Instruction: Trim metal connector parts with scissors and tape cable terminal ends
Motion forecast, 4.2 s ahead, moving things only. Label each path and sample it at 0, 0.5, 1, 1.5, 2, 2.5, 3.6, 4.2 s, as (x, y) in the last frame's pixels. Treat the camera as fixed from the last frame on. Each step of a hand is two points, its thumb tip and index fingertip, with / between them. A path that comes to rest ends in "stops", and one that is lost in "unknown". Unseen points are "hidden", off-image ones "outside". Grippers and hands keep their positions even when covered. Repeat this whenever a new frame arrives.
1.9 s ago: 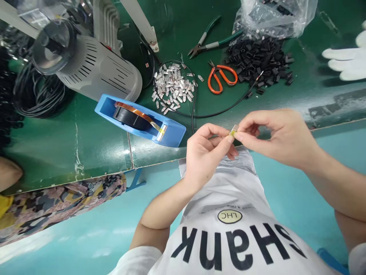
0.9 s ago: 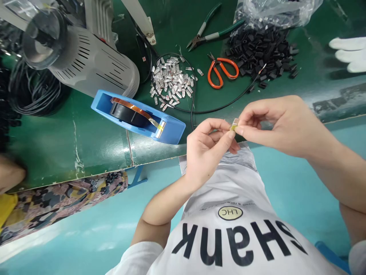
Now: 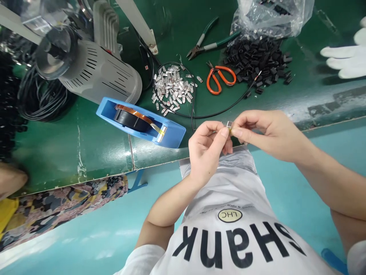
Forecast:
black cable with yellow-taped metal connector: (229, 128) (224, 127) (222, 125) (221, 124) (222, 127) (218, 126) (217, 125) (218, 123)
left hand: (231, 126)/(225, 133) (224, 125)/(220, 132) (223, 124)/(220, 131) (227, 128)/(221, 126) (225, 129)/(218, 129) (224, 129)/(216, 129) (222, 129)/(215, 129) (220, 125)/(215, 128)
right hand: (232, 136)/(234, 139) (228, 133)/(230, 135) (230, 132)/(229, 134) (230, 132)/(227, 132) (228, 138)/(222, 141) (223, 131)/(226, 134) (218, 128)/(224, 132) (221, 128)/(222, 131)

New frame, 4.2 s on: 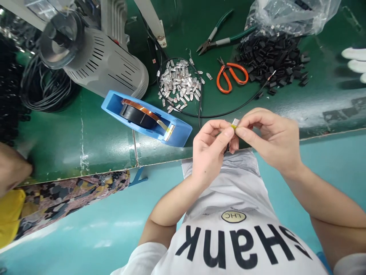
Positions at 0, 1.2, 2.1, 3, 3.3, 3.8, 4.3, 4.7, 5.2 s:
black cable with yellow-taped metal connector: (234, 125) (234, 130) (234, 130) (228, 127) (229, 128) (236, 132) (238, 136) (235, 136) (236, 132)
left hand: (239, 129)/(230, 130) (238, 133)/(233, 137) (236, 136)/(233, 137) (228, 128)/(229, 133) (229, 128)/(228, 135) (234, 133)/(233, 136) (240, 138)/(239, 144) (237, 139)/(236, 146) (237, 133)/(236, 138)
right hand: (237, 131)/(238, 134) (234, 130)/(238, 133) (235, 132)/(239, 133) (234, 129)/(229, 123) (230, 132)/(230, 130) (239, 128)/(238, 129) (234, 131)/(240, 134) (233, 130)/(240, 137) (240, 127)/(236, 130)

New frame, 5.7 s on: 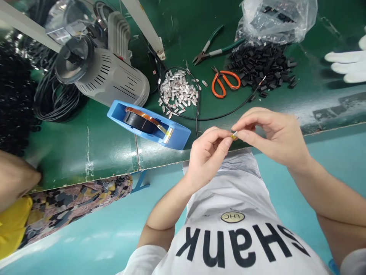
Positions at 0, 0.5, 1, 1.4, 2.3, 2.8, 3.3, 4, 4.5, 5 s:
black cable with yellow-taped metal connector: (234, 136) (244, 137) (246, 136) (240, 135) (234, 136) (234, 135) (233, 131) (229, 131) (228, 133) (227, 137)
left hand: (234, 140)/(235, 140) (244, 144)/(243, 143) (246, 142)/(247, 141) (241, 141)/(242, 139) (238, 139)/(237, 141) (240, 138)/(238, 140) (236, 136)/(236, 133) (232, 132)/(234, 136) (229, 136)/(234, 135) (234, 140)/(231, 142)
right hand: (237, 134)/(235, 134) (250, 137)/(250, 137) (251, 136)/(251, 138) (245, 137)/(244, 137) (238, 135)/(238, 137) (239, 136)/(237, 136) (236, 127)/(236, 132) (230, 127)/(231, 132) (230, 128)/(232, 132) (229, 136)/(230, 137)

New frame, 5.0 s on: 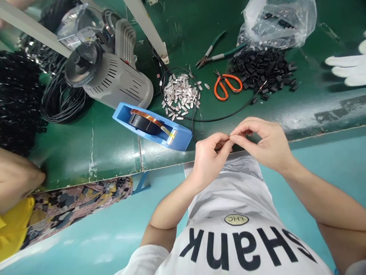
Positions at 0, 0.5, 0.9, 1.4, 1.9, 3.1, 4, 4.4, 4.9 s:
black cable with yellow-taped metal connector: (230, 139) (219, 139) (208, 142) (208, 141) (201, 147) (181, 153) (198, 147) (204, 147) (211, 148)
left hand: (237, 141)/(233, 144) (220, 143)/(227, 145) (210, 144)/(217, 152) (209, 145)/(218, 150) (203, 150)/(212, 157) (181, 156)/(194, 160) (198, 153)/(207, 157) (207, 150)/(208, 164) (212, 151)/(217, 160)
right hand: (232, 138)/(233, 139) (231, 134)/(222, 133) (207, 142)/(210, 142) (209, 130)/(208, 139) (194, 140)/(205, 145) (180, 140)/(187, 140) (201, 151)/(204, 147) (207, 150)/(209, 148) (209, 146)/(215, 150)

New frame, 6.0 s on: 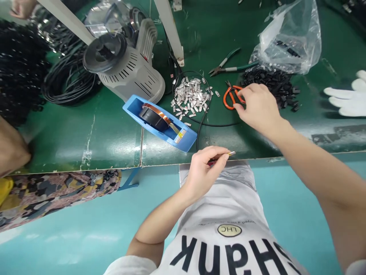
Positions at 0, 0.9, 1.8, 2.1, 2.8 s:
black cable with yellow-taped metal connector: (230, 154) (227, 159) (226, 166) (229, 168) (230, 167)
orange-handled scissors: (233, 94) (265, 162) (261, 170) stops
left hand: (229, 157)/(232, 156) (224, 162)/(227, 161) (225, 165)/(228, 168) (227, 168)/(230, 169) (229, 168)/(230, 167)
right hand: (236, 108)/(237, 100) (262, 173)/(255, 158) (258, 170)/(262, 164) unknown

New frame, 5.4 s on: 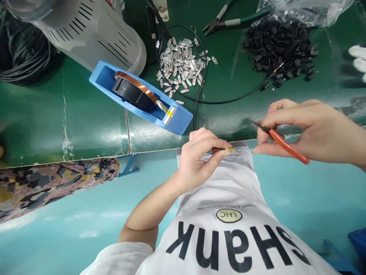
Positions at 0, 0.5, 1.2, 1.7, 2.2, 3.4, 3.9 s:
black cable with yellow-taped metal connector: (231, 150) (233, 152) (231, 148) (231, 144) (230, 146) (229, 141) (231, 140)
orange-handled scissors: (278, 139) (252, 143) (248, 138) (266, 142) (266, 148) (264, 146) (268, 144)
left hand: (231, 153)/(232, 150) (233, 154)/(233, 152) (231, 153)/(231, 149) (230, 146)/(231, 146) (230, 149)/(230, 148) (229, 145)/(230, 141) (229, 144)/(231, 139)
right hand: (255, 152)/(266, 143) (246, 146)/(249, 143) (244, 144)/(240, 138) (267, 140)/(283, 143) (264, 143)/(281, 150) (256, 146)/(282, 151) (257, 152)/(279, 150)

